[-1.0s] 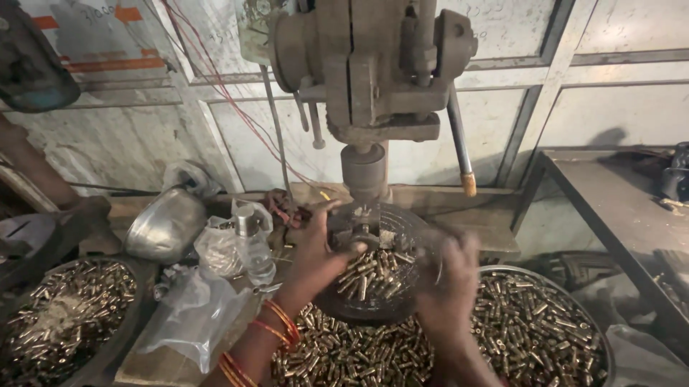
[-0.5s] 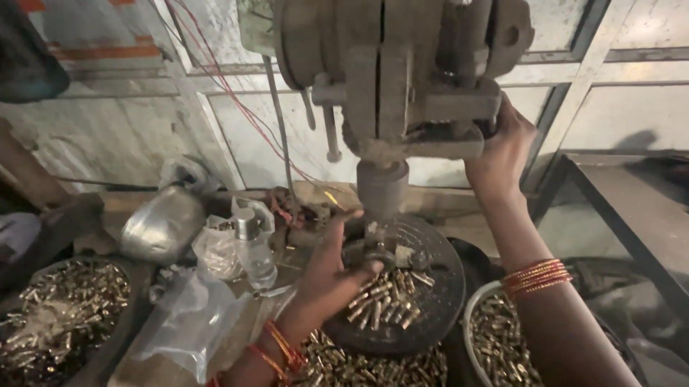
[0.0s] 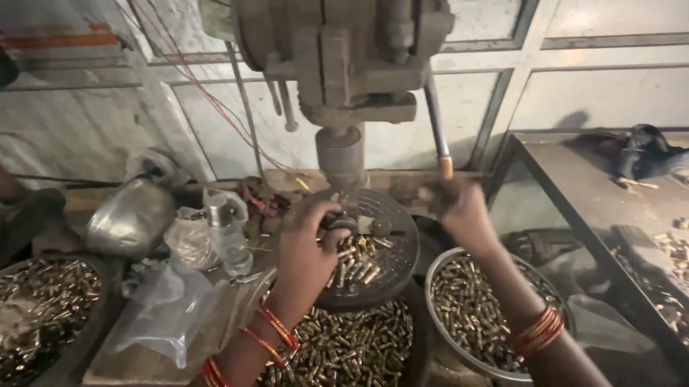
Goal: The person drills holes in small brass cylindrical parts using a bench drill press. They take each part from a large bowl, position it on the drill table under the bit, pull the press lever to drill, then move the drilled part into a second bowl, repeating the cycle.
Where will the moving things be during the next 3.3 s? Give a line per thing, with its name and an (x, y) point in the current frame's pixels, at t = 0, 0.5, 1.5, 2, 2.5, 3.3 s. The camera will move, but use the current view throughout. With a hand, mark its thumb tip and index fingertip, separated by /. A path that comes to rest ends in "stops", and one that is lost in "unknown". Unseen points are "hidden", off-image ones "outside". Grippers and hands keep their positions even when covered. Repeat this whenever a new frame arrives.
round metal part holder: (338, 227) (333, 234) (356, 247) (328, 228) (265, 244) (287, 232)
steel bowl of brass parts: (495, 314) (495, 314) (495, 314) (495, 314) (507, 336) (536, 360)
small brass cylinder: hidden hidden (378, 246) (344, 214) hidden hidden
left hand: (352, 226)/(337, 205) (349, 243)/(350, 229) (358, 248)/(371, 235) (333, 229)/(336, 217) (284, 246)/(276, 233) (290, 235)/(287, 228)
right hand: (423, 195)/(421, 193) (429, 282)/(435, 263) (393, 239)/(385, 241) (382, 236)/(377, 219) (451, 310)/(463, 302) outside/(436, 381)

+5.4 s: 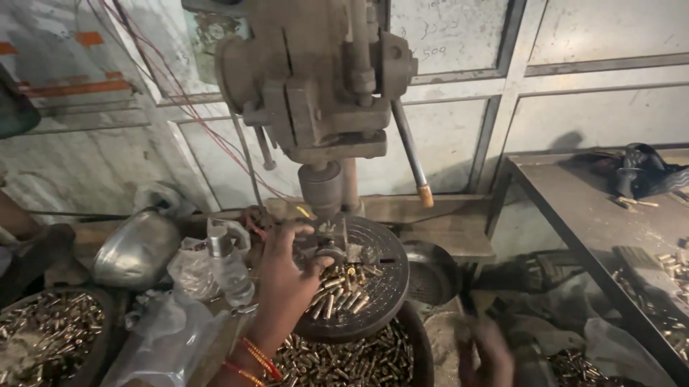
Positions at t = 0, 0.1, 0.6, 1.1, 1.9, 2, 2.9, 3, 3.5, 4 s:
drill press lever with orange tip: (411, 154) (411, 154) (399, 119) (409, 87) (407, 150) stops
round metal part holder: (325, 256) (325, 255) (323, 253) (316, 247) (288, 260) (287, 263) (292, 280) (287, 286) (273, 289) (254, 287)
small pile of brass cylinders: (341, 292) (341, 292) (341, 292) (341, 292) (341, 292) (322, 282) (305, 302) (300, 309) hidden hidden
left hand: (332, 256)/(310, 235) (333, 258)/(308, 234) (328, 256)/(305, 210) (327, 245)/(297, 211) (296, 266)/(298, 252) (295, 266)/(296, 255) (301, 278)/(301, 265) (297, 284)/(300, 276) (281, 289)/(284, 278) (261, 285)/(262, 275)

